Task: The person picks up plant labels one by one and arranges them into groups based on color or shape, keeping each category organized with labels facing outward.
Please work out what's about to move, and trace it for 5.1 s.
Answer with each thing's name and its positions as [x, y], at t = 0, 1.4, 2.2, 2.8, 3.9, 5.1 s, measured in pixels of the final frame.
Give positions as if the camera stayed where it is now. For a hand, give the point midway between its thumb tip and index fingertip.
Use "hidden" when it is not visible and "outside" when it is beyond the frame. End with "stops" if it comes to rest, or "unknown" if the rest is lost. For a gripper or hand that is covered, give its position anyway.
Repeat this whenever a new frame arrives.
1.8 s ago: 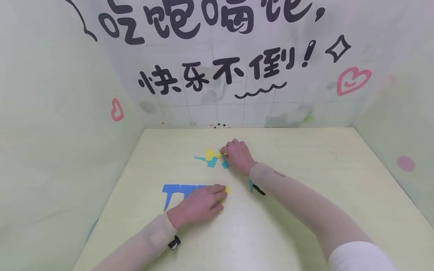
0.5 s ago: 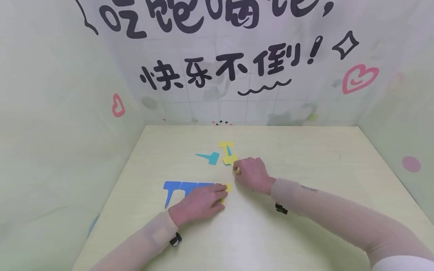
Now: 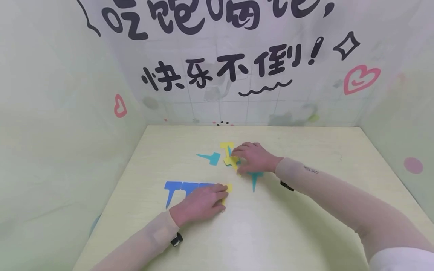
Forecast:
yellow T-shaped plant label: [232, 162] [238, 158] [241, 160] [241, 173] [242, 192] [244, 191]
left hand: [220, 201] [221, 200] [221, 198] [221, 199] [221, 198] [235, 197]
right hand: [228, 162] [234, 156] [237, 158] [238, 171] [238, 188] [249, 177]

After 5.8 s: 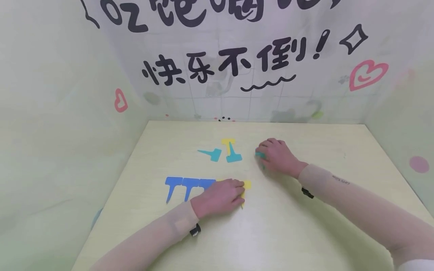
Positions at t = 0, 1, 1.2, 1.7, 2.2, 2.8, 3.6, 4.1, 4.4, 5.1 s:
yellow T-shaped plant label: [229, 143] [229, 143] [228, 143] [227, 142] [228, 144] [231, 146] [240, 148] [248, 158] [257, 162] [262, 186]
right hand: [251, 157] [233, 154] [226, 147] [222, 143] [222, 146] [227, 144] [236, 146] [245, 156] [254, 160] [260, 183]

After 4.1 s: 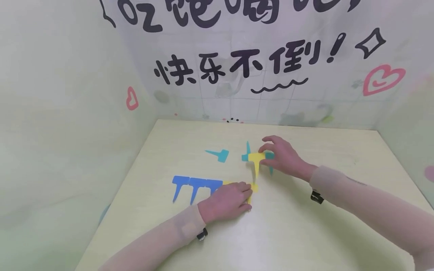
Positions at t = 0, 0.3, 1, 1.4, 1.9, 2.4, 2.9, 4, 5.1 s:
yellow T-shaped plant label: [256, 160] [265, 165] [270, 189] [268, 192] [267, 192] [271, 192] stops
left hand: [245, 200] [245, 200] [245, 199] [245, 199] [245, 198] [251, 194] [263, 199] stops
right hand: [253, 158] [263, 163] [268, 187] [265, 189] [264, 189] [268, 167] [265, 158] [265, 159] [272, 155]

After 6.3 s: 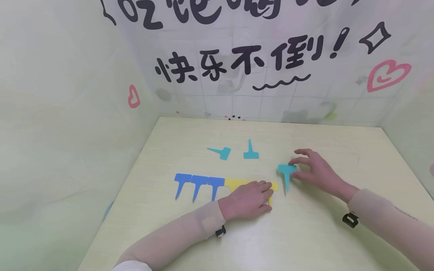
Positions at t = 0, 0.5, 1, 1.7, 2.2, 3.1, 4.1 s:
teal T-shaped plant label: [287, 173] [290, 185] [289, 190] stops
teal T-shaped plant label: [251, 153] [251, 153] [251, 153] [251, 153] [251, 153] [254, 155] [258, 160]
right hand: [283, 170] [285, 181] [285, 187] [283, 179] [258, 158] [249, 158] [253, 154]

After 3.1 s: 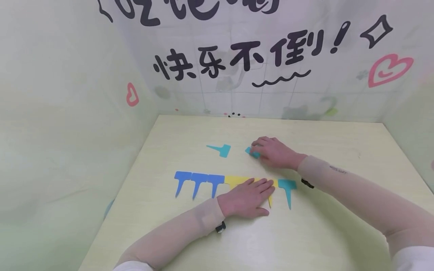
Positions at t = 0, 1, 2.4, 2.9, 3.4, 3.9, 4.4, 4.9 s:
teal T-shaped plant label: [254, 152] [257, 158] [260, 157] [267, 155] [282, 158] [297, 166] [306, 183] [307, 190]
right hand: [249, 155] [253, 151] [256, 153] [264, 151] [280, 154] [294, 164] [304, 180] [304, 186]

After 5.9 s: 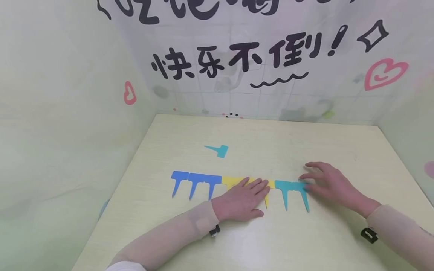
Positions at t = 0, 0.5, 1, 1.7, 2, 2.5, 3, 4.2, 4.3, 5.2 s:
right hand: [297, 183] [273, 169] [248, 159] [216, 150] [213, 154] [218, 153] [214, 147] [220, 148] stops

